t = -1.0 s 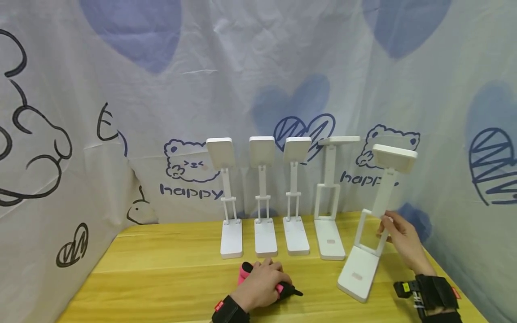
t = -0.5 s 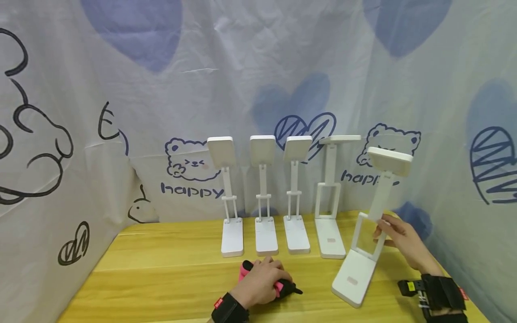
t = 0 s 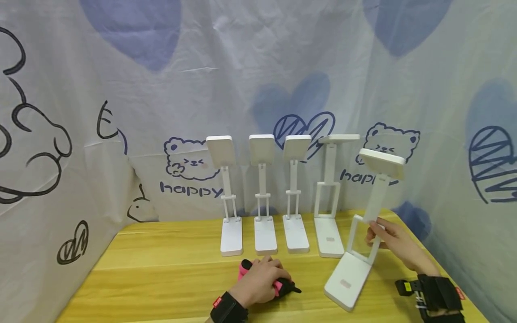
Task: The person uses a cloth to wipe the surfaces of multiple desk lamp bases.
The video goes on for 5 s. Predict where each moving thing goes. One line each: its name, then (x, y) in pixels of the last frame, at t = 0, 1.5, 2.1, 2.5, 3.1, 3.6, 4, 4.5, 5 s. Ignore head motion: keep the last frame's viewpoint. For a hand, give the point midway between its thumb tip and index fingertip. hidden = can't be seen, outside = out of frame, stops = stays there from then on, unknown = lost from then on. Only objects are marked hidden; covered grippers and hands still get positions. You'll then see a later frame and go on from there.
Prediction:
white folding desk lamp: (370, 219) (359, 225) stops
pink cloth with black trim: (270, 280) (305, 272) (315, 272) (319, 270) (327, 272) (334, 278) (332, 287) (317, 295) (307, 289)
left hand: (282, 279) (309, 261) (324, 262) (329, 260) (339, 270) (348, 283) (342, 294) (322, 298) (312, 291)
right hand: (362, 225) (344, 222) stops

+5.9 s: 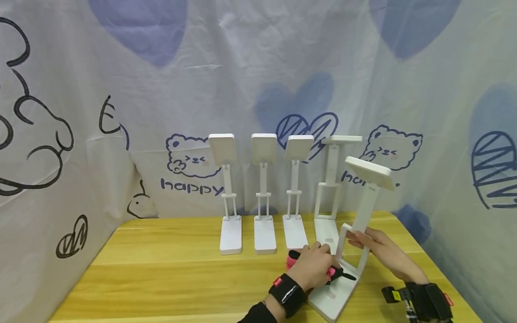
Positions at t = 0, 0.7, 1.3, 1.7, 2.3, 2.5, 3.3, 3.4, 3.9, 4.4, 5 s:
pink cloth with black trim: (316, 267) (325, 272) (331, 279) (328, 285) (315, 292) (307, 289) (305, 271) (306, 270) (314, 266) (331, 275) (325, 287)
left hand: (329, 267) (339, 269) (346, 283) (341, 290) (323, 296) (315, 293) (318, 269) (320, 266) (327, 261) (346, 275) (341, 294)

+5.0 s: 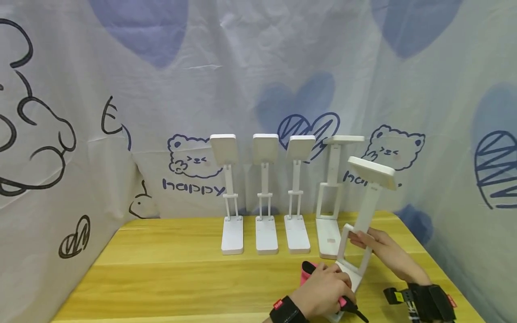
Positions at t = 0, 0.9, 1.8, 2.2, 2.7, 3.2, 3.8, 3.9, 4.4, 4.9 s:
pink cloth with black trim: (327, 288) (316, 295) (310, 277) (315, 269) (323, 268) (335, 278) (326, 292) (324, 294) (309, 295) (304, 283)
left hand: (343, 294) (323, 303) (323, 276) (329, 266) (336, 265) (350, 280) (336, 297) (334, 299) (319, 296) (316, 281)

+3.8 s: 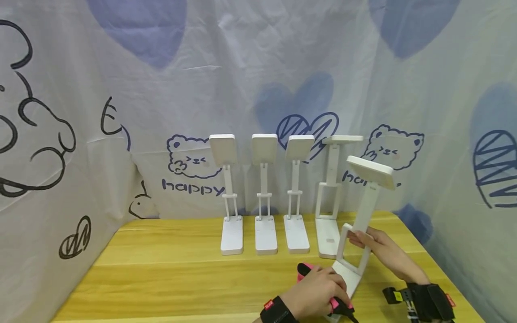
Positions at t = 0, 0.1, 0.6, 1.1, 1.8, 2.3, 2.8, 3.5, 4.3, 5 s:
pink cloth with black trim: (326, 292) (323, 294) (308, 295) (304, 282) (313, 270) (320, 271) (333, 280) (327, 292) (305, 297) (289, 290)
left hand: (336, 296) (333, 299) (318, 295) (315, 281) (326, 265) (335, 265) (348, 282) (338, 296) (315, 298) (302, 288)

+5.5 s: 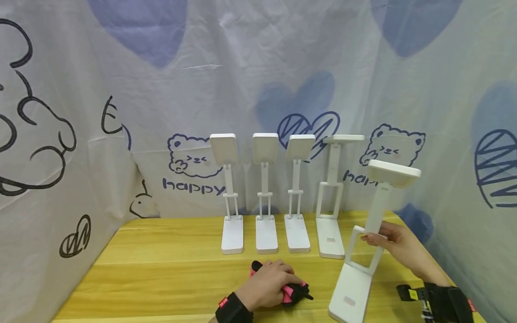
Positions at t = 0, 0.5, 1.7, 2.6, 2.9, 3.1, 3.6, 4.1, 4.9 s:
white folding desk lamp: (372, 230) (380, 226) (384, 203) (377, 190) (376, 188) (377, 186) stops
right hand: (359, 227) (368, 222) (380, 201) (374, 187) (373, 184) (373, 183) (371, 181) (374, 181) (359, 203)

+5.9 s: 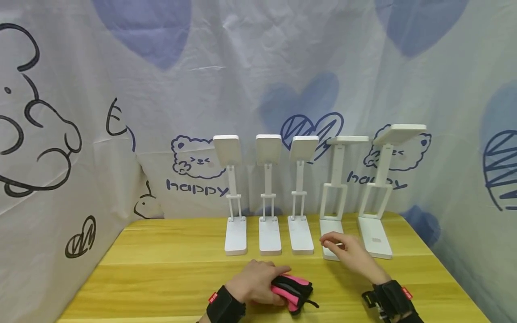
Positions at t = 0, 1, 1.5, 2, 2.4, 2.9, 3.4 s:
pink cloth with black trim: (289, 291) (300, 306) (300, 296) (301, 300) (301, 303) (301, 304) (298, 292)
left hand: (285, 280) (296, 293) (290, 269) (311, 295) (307, 295) (304, 300) (306, 292)
right hand: (316, 237) (313, 246) (315, 245) (315, 245) (317, 251) (323, 255) (324, 254)

